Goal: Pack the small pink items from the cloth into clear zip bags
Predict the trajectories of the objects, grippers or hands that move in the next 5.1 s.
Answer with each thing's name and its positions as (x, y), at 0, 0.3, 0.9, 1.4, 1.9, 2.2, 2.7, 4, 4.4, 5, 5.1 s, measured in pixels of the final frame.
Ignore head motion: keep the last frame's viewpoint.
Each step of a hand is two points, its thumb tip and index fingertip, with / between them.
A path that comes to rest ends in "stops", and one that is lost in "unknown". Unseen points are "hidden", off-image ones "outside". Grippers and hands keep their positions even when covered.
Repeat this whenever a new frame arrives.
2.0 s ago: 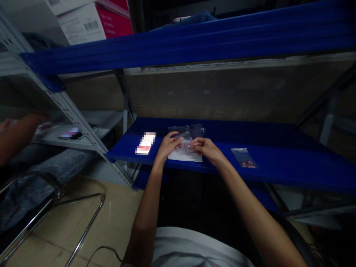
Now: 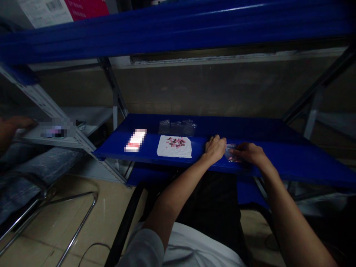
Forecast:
empty clear zip bag: (230, 152) (228, 148) (223, 145) (216, 146) (212, 144) (210, 146) (210, 148) (199, 146) (202, 143) (201, 147) (199, 146)
left hand: (225, 145)/(226, 144) (222, 142)/(224, 142) (218, 144)/(218, 143) (217, 150)/(218, 149) (211, 149)/(212, 149) (212, 152)/(210, 152) (204, 148)/(206, 151) (194, 147)/(204, 142) (195, 144)/(202, 139) (194, 147)/(200, 143) (192, 147)/(199, 142)

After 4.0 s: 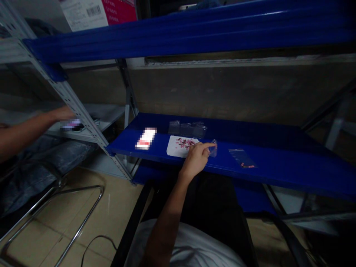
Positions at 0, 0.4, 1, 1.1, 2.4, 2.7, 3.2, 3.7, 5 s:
empty clear zip bag: (212, 148) (216, 145) (213, 149) (212, 148) (190, 141) (190, 140) (190, 140) (191, 139) (197, 142)
left hand: (206, 149)/(217, 145) (208, 145)/(215, 141) (207, 148)/(213, 145) (204, 149)/(211, 144) (181, 146)/(185, 138) (183, 145)/(184, 136) (185, 146)/(185, 137) (184, 145)/(184, 136) (191, 139)/(190, 135)

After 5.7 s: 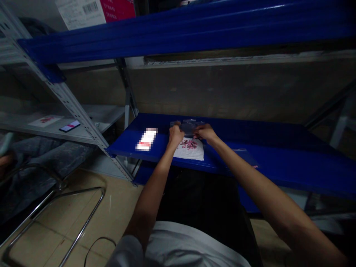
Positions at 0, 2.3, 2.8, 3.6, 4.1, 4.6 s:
clear zip bag with pink items: (246, 158) hidden hidden (241, 140) (236, 140) (229, 141)
left hand: (181, 133)/(181, 125) (251, 221)/(260, 229) unknown

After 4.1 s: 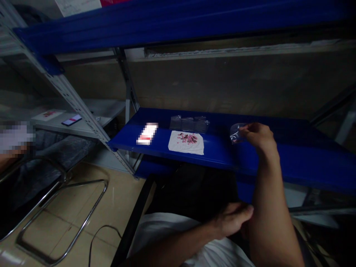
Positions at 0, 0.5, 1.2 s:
clear zip bag with pink items: (237, 133) (229, 134) (209, 141)
right hand: (240, 130)/(241, 131) (232, 131)/(234, 132) (213, 141)/(214, 141)

